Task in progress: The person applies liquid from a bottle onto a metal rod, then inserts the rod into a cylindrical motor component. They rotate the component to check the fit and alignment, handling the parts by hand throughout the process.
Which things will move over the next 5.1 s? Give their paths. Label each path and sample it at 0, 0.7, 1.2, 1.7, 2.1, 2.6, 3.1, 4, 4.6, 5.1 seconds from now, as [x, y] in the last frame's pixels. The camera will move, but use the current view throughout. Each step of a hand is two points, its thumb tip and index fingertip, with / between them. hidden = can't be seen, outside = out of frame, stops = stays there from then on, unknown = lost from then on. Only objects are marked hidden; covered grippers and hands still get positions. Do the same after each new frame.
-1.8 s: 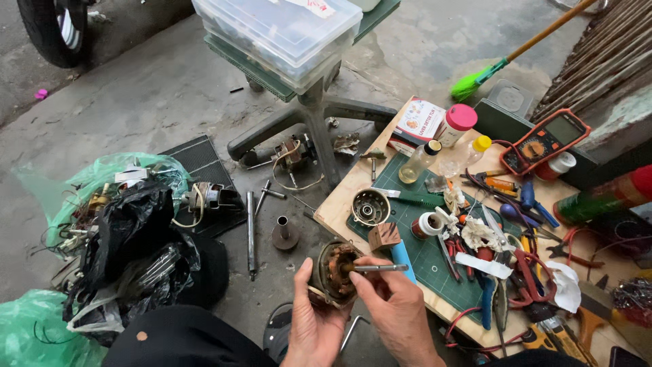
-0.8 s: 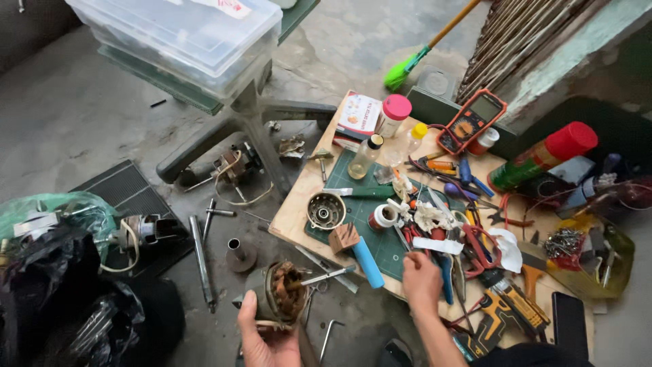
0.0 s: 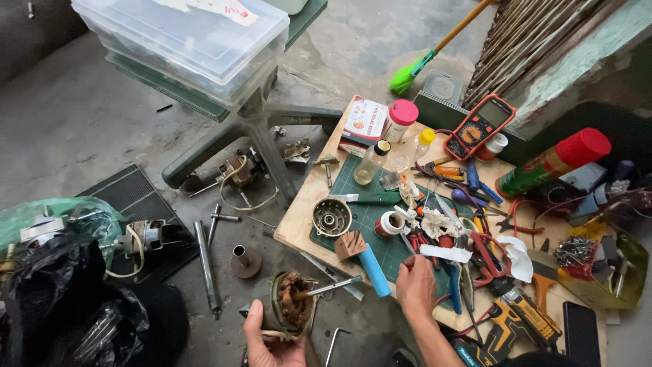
electric motor body with shaft: [288, 304] [293, 300] [293, 303] [294, 303] [302, 306] [303, 304] [310, 305] [279, 306] [287, 310] [293, 313]
round vented metal motor end cover: [331, 217] [331, 217] [331, 217] [331, 217] [331, 217] [331, 217] [331, 217] [331, 217] [327, 217] [415, 271]
small washer: hidden [393, 281] [386, 285] [379, 287] [370, 293] [362, 296] hidden hidden hidden hidden
left hand: [256, 307]/[266, 298] [270, 308]/[260, 303] [271, 311]/[260, 305] [274, 309]/[265, 302] [276, 307]/[290, 291] [279, 307]/[289, 292] [287, 307]/[280, 306] [252, 317]/[245, 319] unknown
right hand: [405, 271]/[407, 273] [396, 288]/[393, 279] [393, 295]/[390, 291] [388, 298]/[385, 293] [376, 301]/[372, 289] [367, 307]/[365, 294] [338, 314]/[342, 297] [344, 212]/[352, 211] [316, 206]/[344, 196] [402, 252]/[445, 247]

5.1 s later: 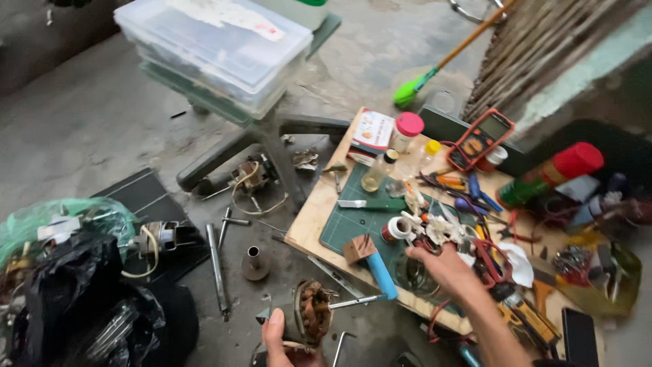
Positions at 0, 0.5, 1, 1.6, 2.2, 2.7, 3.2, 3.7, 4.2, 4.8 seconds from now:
electric motor body with shaft: [303, 313] [308, 311] [312, 307] [331, 308] [336, 313] [340, 311] stops
round vented metal motor end cover: [419, 273] [418, 281] [438, 297] [431, 312] [427, 315] [417, 316] stops
left hand: [318, 335]/[278, 319] [299, 326]/[287, 307] [287, 304]/[297, 309] [315, 311]/[293, 308] [326, 314]/[288, 309] [330, 317]/[296, 301] [330, 314]/[286, 302] [331, 317]/[286, 303] [339, 319]/[287, 301] [343, 318]/[285, 300]
right hand: [407, 254]/[447, 251] [431, 265]/[428, 281] [468, 300]/[441, 294] [465, 319]/[435, 306] [461, 322]/[435, 307] [443, 326]/[430, 310] [433, 328]/[423, 315] [428, 320]/[414, 297] [444, 318]/[418, 302] [444, 326]/[435, 315]

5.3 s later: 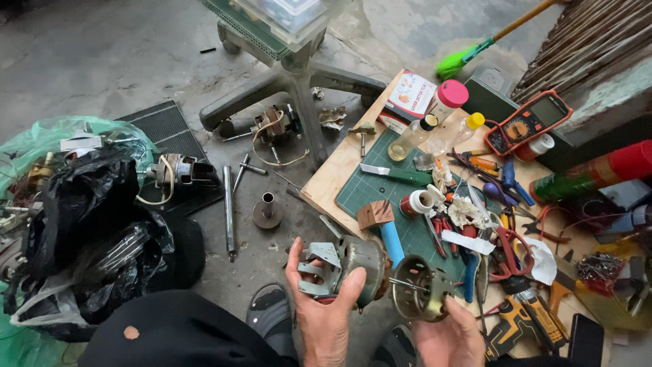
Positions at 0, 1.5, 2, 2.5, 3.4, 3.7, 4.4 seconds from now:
electric motor body with shaft: [357, 269] [347, 267] [346, 267] [344, 267] [352, 264] [358, 258] [349, 258]
round vented metal motor end cover: [420, 288] [394, 279] [383, 277] [379, 279] [387, 284] [394, 280] [380, 274]
left hand: [359, 279]/[299, 245] [336, 263]/[330, 263] [334, 262]/[327, 263] [339, 265]/[322, 257] [344, 268]/[330, 247] [350, 274]/[337, 244] [352, 270]/[343, 244]
right hand: [449, 305]/[438, 288] [397, 307]/[408, 261] [383, 314]/[403, 254] [378, 314]/[396, 257] [391, 310]/[401, 269] [404, 297]/[402, 265] [377, 308]/[398, 261]

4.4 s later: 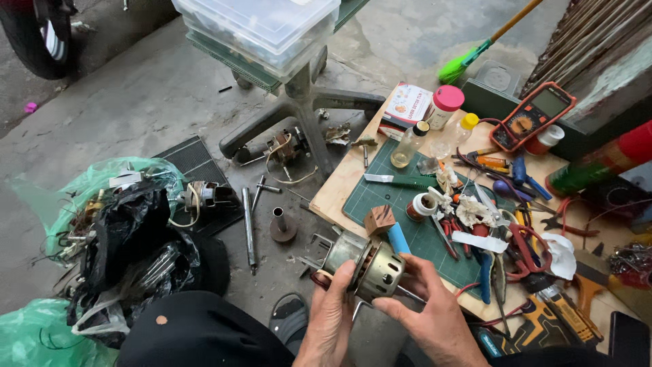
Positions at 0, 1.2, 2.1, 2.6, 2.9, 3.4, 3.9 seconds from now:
electric motor body with shaft: [348, 259] [353, 265] [339, 261] [330, 258] [342, 257] stops
round vented metal motor end cover: [381, 273] [383, 282] [371, 278] [365, 280] [376, 277] stops
left hand: [348, 269]/[344, 247] [358, 276]/[354, 257] [322, 274]/[342, 253] [312, 277]/[342, 241] [329, 276]/[361, 252] [335, 272]/[357, 251] [333, 271]/[351, 247]
right hand: [378, 305]/[399, 260] [384, 308]/[398, 268] [365, 325]/[394, 258] [382, 300]/[374, 271] [372, 311]/[388, 262] [369, 317]/[392, 258] [373, 307]/[387, 259]

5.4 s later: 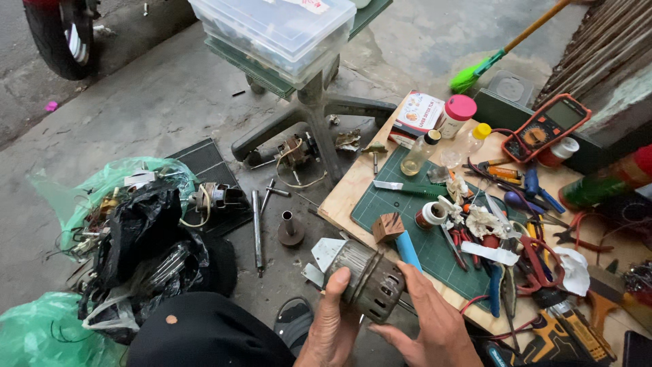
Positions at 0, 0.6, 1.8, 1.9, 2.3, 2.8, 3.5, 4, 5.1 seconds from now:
electric motor body with shaft: [351, 270] [354, 270] [334, 266] [334, 266] [339, 265] [336, 266] [339, 270] [342, 270] [360, 294]
round vented metal motor end cover: [381, 290] [385, 293] [363, 277] [362, 277] [370, 279] [368, 278] [376, 281] [377, 283] [367, 292]
left hand: [344, 277]/[359, 253] [352, 279]/[347, 243] [318, 261]/[351, 251] [318, 263]/[346, 251] [328, 267]/[354, 250] [326, 268]/[335, 244] [335, 271]/[332, 242] [342, 273]/[340, 246] [332, 273]/[383, 278]
right hand: [375, 334]/[401, 268] [379, 339]/[408, 270] [416, 307]/[412, 304] [415, 304]/[411, 312] [427, 293]/[423, 332] [424, 302]/[417, 320] [374, 319]/[388, 258] [372, 319]/[384, 261] [397, 281]/[379, 264]

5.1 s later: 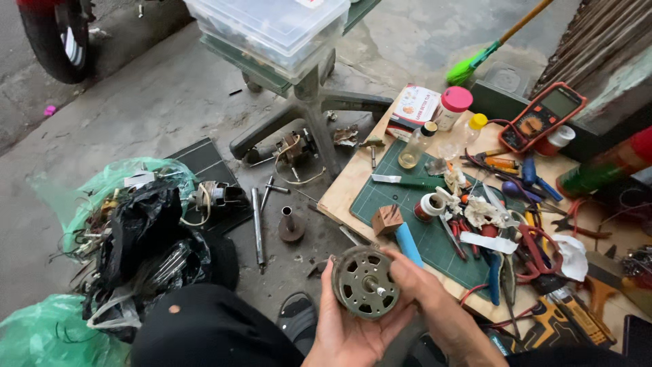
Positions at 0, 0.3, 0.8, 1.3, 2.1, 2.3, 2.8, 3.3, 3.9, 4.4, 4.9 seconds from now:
electric motor body with shaft: [361, 284] [364, 284] [379, 282] [393, 266] [376, 275] [376, 286] [384, 272] [390, 263] [380, 263] stops
round vented metal motor end cover: [367, 281] [371, 280] [389, 260] [404, 238] [370, 239] [373, 247] [370, 242] [373, 234] [352, 237] [346, 234] [334, 228]
left hand: [332, 265]/[383, 268] [336, 266]/[390, 275] [386, 314]/[360, 245] [388, 292]/[371, 266] [354, 243]/[381, 234] [365, 256]/[376, 243] [338, 247]/[383, 244] [359, 237]/[386, 227] [346, 237]/[358, 234] [342, 234]/[360, 229] [316, 242]/[365, 232]
right hand: [396, 269]/[378, 254] [390, 271]/[369, 266] [410, 250]/[391, 257] [435, 233]/[408, 247] [422, 238]/[409, 278] [390, 304]/[382, 267] [363, 299]/[398, 251] [371, 289]/[403, 239] [366, 286]/[394, 240] [368, 289]/[394, 239] [370, 284]/[394, 242]

